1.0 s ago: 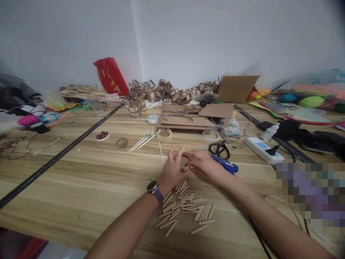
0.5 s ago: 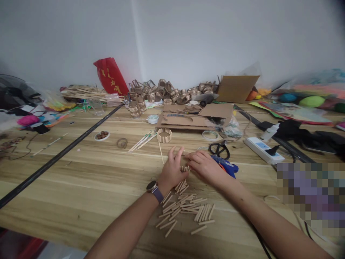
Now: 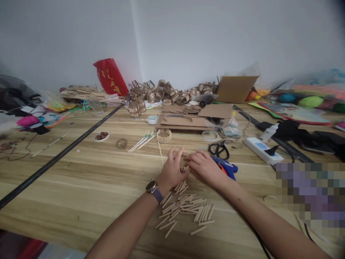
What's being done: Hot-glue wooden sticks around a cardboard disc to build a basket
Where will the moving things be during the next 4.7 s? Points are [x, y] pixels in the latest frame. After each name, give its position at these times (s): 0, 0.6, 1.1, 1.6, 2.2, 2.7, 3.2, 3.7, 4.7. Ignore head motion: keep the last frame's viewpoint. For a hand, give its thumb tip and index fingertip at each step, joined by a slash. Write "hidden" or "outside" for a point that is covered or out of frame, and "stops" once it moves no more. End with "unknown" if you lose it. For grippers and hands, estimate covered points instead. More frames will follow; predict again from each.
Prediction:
blue hot glue gun: [227, 166] [227, 166] [227, 168] [228, 168] [213, 175] [213, 175] [212, 175] [216, 174] [226, 169]
right hand: [189, 166]/[187, 167] [215, 156]/[215, 161] [224, 172]/[230, 176] [218, 171]/[219, 177] [206, 180]/[202, 176] [205, 180]/[201, 176] [204, 180]/[200, 176] [207, 177]/[205, 174] [192, 188]/[190, 189]

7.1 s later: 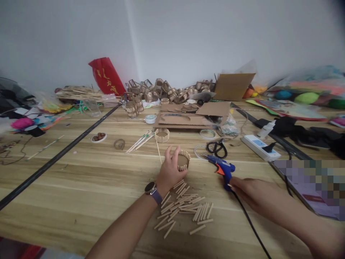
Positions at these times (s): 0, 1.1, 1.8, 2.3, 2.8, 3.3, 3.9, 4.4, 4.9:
left hand: [185, 170]/[179, 147] [185, 170]/[180, 147] [185, 170]/[179, 147] [185, 170]/[180, 147] [185, 169]/[180, 147] [186, 170]/[181, 147] [170, 153]/[173, 149] [171, 155]/[174, 151] [171, 162]/[176, 149]
right hand: [232, 185]/[234, 192] [188, 162]/[188, 167] [189, 163]/[187, 166] [187, 163]/[187, 166] [187, 162]/[187, 165] [188, 163]/[188, 165] [196, 161]/[188, 159] [194, 162]/[189, 165] unknown

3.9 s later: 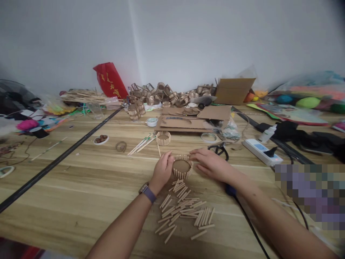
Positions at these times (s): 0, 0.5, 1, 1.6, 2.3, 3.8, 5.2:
blue hot glue gun: [230, 187] [230, 187] [230, 187] [230, 187] [223, 170] [208, 177] [213, 181]
left hand: [171, 157]/[174, 152] [172, 159]/[175, 154] [172, 165]/[177, 152] [186, 176]/[182, 153] [181, 180]/[180, 152] [180, 175]/[183, 154] [184, 177]/[184, 151]

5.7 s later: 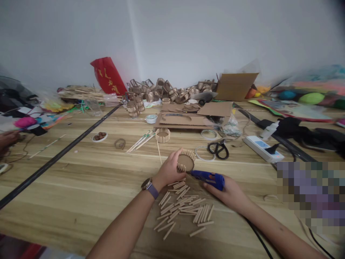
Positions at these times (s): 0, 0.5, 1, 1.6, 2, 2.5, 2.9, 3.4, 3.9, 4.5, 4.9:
blue hot glue gun: [211, 178] [211, 179] [211, 179] [211, 179] [212, 178] [226, 165] stops
right hand: [204, 183]/[200, 180] [204, 183]/[199, 181] [203, 184]/[200, 183] [203, 183]/[200, 181] [204, 181]/[202, 179] [220, 163]/[223, 164] [213, 173]/[209, 173] [174, 190]/[172, 192] [191, 173]/[190, 176] [192, 170]/[190, 172] [190, 170]/[189, 172]

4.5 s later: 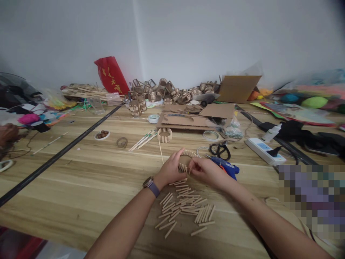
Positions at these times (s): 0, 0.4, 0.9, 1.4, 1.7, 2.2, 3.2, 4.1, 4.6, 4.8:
blue hot glue gun: [229, 168] [229, 168] [229, 168] [229, 168] [229, 168] [226, 166] [234, 157] [218, 177] stops
right hand: [193, 171]/[191, 172] [192, 170]/[191, 172] [192, 170]/[191, 173] [191, 170]/[191, 172] [191, 170]/[191, 173] [215, 168]/[224, 179] [230, 167]/[233, 169] [209, 182]/[205, 178] stops

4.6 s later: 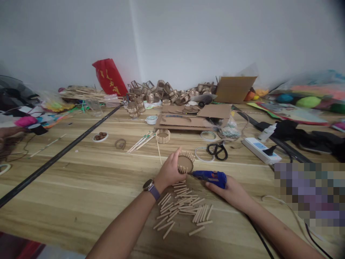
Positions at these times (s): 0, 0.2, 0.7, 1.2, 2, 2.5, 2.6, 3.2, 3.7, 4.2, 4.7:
blue hot glue gun: [213, 178] [213, 178] [213, 177] [213, 177] [226, 168] stops
right hand: [205, 183]/[201, 178] [205, 182]/[201, 178] [205, 182]/[201, 178] [205, 182]/[202, 179] [215, 168]/[215, 171] [229, 163]/[232, 158] [228, 165]/[227, 162] [182, 193]/[177, 195] [182, 192]/[180, 193] [189, 189]/[185, 189] [211, 172]/[207, 178]

